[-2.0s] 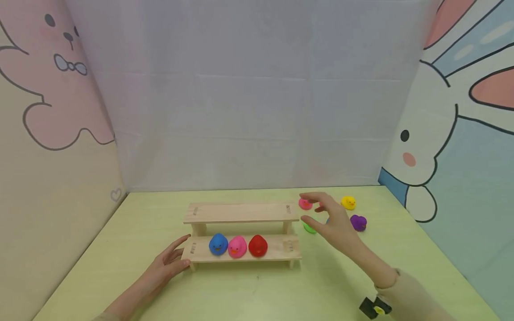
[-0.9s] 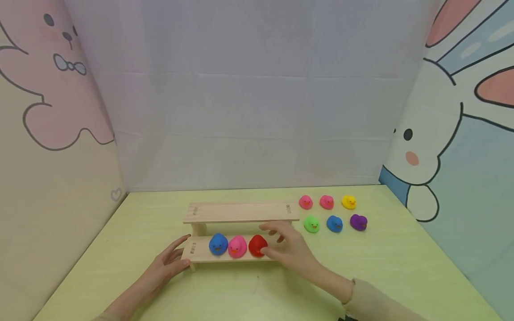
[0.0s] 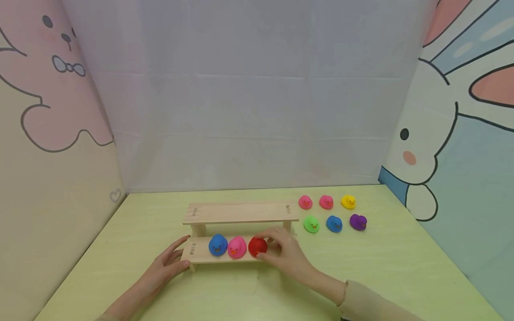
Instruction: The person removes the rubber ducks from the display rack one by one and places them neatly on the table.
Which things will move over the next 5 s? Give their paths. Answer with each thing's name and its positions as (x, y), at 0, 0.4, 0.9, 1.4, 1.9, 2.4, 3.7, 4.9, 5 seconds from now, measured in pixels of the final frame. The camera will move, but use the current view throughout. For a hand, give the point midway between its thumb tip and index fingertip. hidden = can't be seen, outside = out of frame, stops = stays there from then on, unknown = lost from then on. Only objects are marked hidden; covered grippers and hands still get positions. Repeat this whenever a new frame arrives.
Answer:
red rubber duck: (258, 247) (258, 247) (261, 247) (270, 246) (284, 245) (299, 243) (318, 249) (322, 255) (322, 255)
right hand: (254, 246) (255, 247) (258, 246) (268, 246) (282, 245) (299, 244) (318, 250) (321, 257) (321, 257)

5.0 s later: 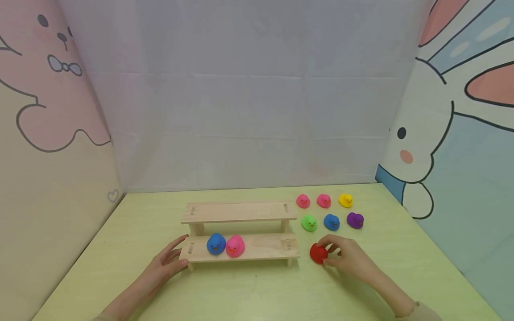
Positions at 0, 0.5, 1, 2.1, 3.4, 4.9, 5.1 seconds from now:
right hand: (318, 256) (318, 256) (318, 256) (307, 241) (244, 245) (232, 245) (233, 245)

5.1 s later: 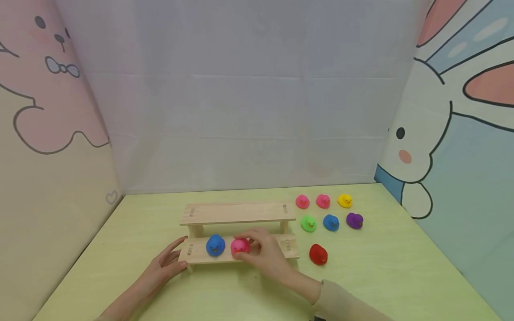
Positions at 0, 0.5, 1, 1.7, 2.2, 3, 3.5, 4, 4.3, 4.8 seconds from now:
pink rubber duck: (240, 248) (243, 248) (247, 247) (257, 246) (266, 244) (286, 241) (306, 236) (323, 234) (330, 235) (337, 241)
right hand: (233, 247) (236, 247) (241, 246) (252, 244) (262, 243) (285, 240) (305, 235) (322, 235) (330, 236) (335, 241)

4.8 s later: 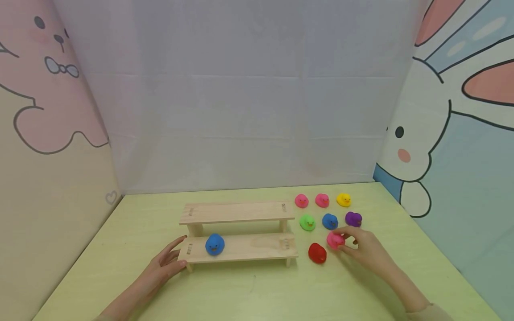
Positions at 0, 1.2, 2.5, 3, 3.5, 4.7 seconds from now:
pink rubber duck: (336, 240) (344, 251) stops
right hand: (334, 240) (343, 252) (342, 253) (340, 250) (322, 233) (256, 230)

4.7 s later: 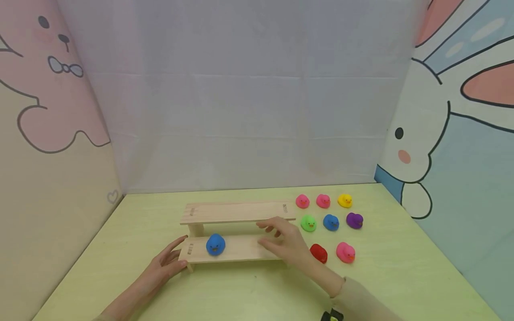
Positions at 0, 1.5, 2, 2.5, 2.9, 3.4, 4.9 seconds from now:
blue rubber duck: (215, 244) (215, 245) (215, 244) (217, 246) (226, 248) (249, 246) (321, 231)
right hand: (257, 234) (212, 245) (212, 246) (213, 247) (223, 249) (247, 246) (320, 232)

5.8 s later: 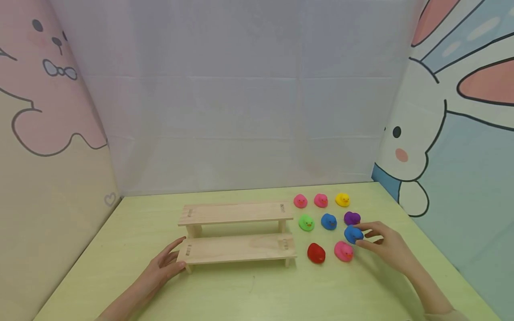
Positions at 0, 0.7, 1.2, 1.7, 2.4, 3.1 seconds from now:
blue rubber duck: (353, 235) (365, 247) (370, 247) stops
right hand: (353, 234) (365, 248) (371, 248) stops

